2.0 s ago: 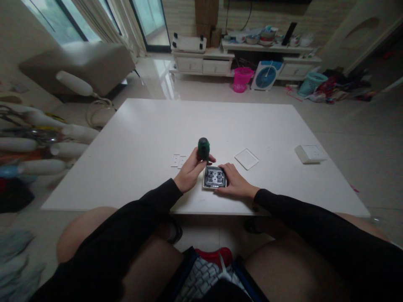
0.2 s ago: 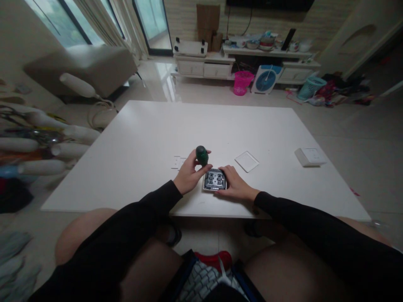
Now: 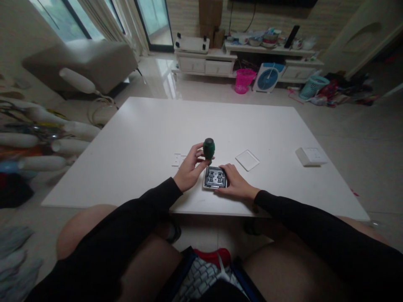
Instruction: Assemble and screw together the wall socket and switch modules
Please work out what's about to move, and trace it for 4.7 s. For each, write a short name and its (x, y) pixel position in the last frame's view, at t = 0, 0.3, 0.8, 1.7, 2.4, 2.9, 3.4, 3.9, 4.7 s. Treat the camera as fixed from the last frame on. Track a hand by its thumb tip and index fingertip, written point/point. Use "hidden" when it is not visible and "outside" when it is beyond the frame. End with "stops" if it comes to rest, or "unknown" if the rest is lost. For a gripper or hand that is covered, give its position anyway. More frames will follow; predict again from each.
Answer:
left hand: (209, 160)/(209, 148) (210, 163)/(209, 154) (211, 164)/(209, 155) (214, 164)/(208, 157) (207, 164)/(212, 153) (209, 166)/(215, 160) (210, 167)/(212, 164) (208, 166)/(215, 160) (211, 166)/(211, 161)

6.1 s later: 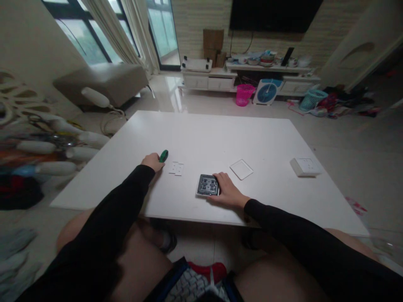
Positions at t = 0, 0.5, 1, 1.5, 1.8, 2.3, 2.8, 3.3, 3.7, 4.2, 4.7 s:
white switch rocker: (179, 169) (179, 169) (186, 171) (194, 173) (202, 177) (210, 179) (211, 180) (213, 183) stops
left hand: (163, 165)/(159, 161) (167, 162)/(163, 153) (179, 177)/(183, 167) (192, 181)/(197, 166) (199, 188)/(202, 170) (208, 192)/(207, 173) (212, 192)/(208, 172) (208, 197)/(209, 178) (207, 197)/(209, 180) stops
right hand: (208, 198)/(210, 178) (208, 198)/(210, 177) (210, 198)/(211, 177) (209, 198)/(210, 177) (208, 200)/(209, 176) (210, 189)/(208, 172) (209, 192)/(209, 172) (213, 191)/(209, 177) (213, 195)/(206, 178) (212, 192)/(210, 181) (212, 192)/(210, 181)

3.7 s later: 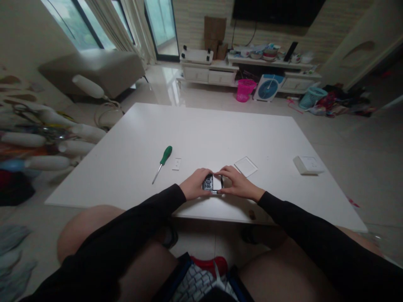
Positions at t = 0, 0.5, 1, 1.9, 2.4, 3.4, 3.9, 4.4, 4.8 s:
white switch rocker: (176, 164) (176, 164) (176, 164) (180, 161) (183, 160) (200, 174) (203, 178) (208, 181) (209, 181)
left hand: (212, 194)/(214, 177) (212, 194)/(215, 178) (212, 195)/(215, 180) (182, 168)/(182, 160) (182, 167)/(187, 162) (200, 174)/(203, 165) (206, 186)/(209, 172) (209, 189)/(214, 172) (209, 191)/(213, 177)

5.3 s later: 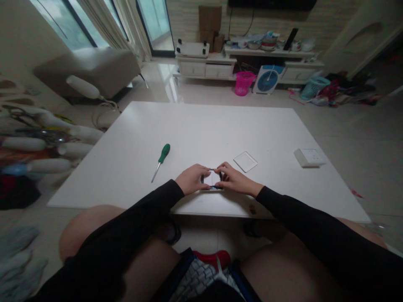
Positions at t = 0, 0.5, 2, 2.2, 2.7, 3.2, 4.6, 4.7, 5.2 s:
white square cover frame: (246, 161) (246, 161) (246, 161) (246, 161) (246, 161) (246, 161) (236, 154) (231, 158) (222, 167)
left hand: (210, 189)/(211, 178) (209, 186)/(211, 178) (208, 187)/(210, 174) (207, 186)/(208, 174) (207, 187)/(209, 174) (208, 187)/(210, 175) (211, 189)/(210, 164) (213, 180)/(212, 164) (215, 177)/(212, 170)
right hand: (216, 185)/(214, 176) (216, 185)/(214, 176) (216, 186)/(214, 175) (216, 186)/(214, 175) (216, 186)/(214, 175) (216, 186)/(213, 176) (233, 167)/(234, 142) (230, 172)/(234, 143) (224, 185)/(228, 151)

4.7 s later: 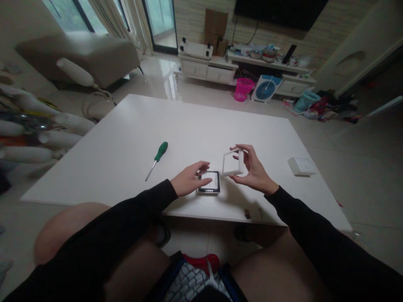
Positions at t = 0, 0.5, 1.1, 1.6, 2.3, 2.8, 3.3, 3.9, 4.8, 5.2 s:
white square cover frame: (233, 162) (224, 170) (209, 177) (215, 177) (209, 181) stops
left hand: (212, 182)/(211, 166) (216, 180)/(212, 172) (219, 192)/(206, 187) (202, 184)/(200, 167) (202, 195)/(208, 174) (203, 195)/(209, 173) (203, 195)/(209, 173) (203, 195)/(207, 172) (203, 195)/(206, 173) (204, 191)/(209, 176)
right hand: (230, 176)/(236, 147) (223, 188)/(230, 154) (213, 194)/(213, 174) (221, 188)/(218, 168) (217, 193)/(211, 173) (217, 192)/(210, 175) (217, 193)/(211, 175) (217, 192)/(212, 173) (215, 195)/(213, 172) (219, 173)/(217, 172)

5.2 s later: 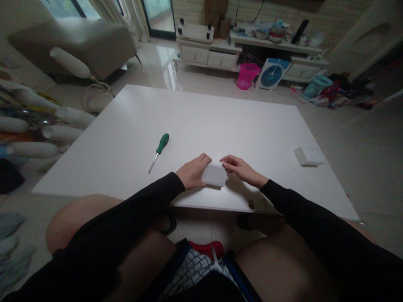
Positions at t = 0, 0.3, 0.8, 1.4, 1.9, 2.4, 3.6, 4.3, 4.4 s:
square switch module box: (214, 176) (215, 176) (215, 175) (214, 175) (214, 176) (233, 169) hidden (314, 171) (314, 171)
white switch rocker: (217, 173) (218, 173) (219, 175) (219, 173) (220, 175) (237, 167) hidden (321, 168) (320, 168)
white switch rocker: (209, 172) (210, 173) (212, 174) (211, 173) (212, 174) (231, 167) hidden (314, 167) (313, 167)
white square cover frame: (214, 174) (215, 174) (215, 174) (214, 174) (215, 175) (234, 168) hidden (317, 169) (316, 169)
left hand: (207, 182)/(211, 167) (206, 183)/(212, 167) (208, 187)/(211, 166) (208, 188)/(209, 165) (205, 187)/(210, 153) (203, 171)/(207, 152) (204, 172)/(208, 157) stops
right hand: (222, 165)/(220, 164) (222, 164)/(220, 165) (217, 189)/(213, 165) (218, 188)/(212, 165) (217, 190)/(211, 164) (239, 181)/(231, 158) unknown

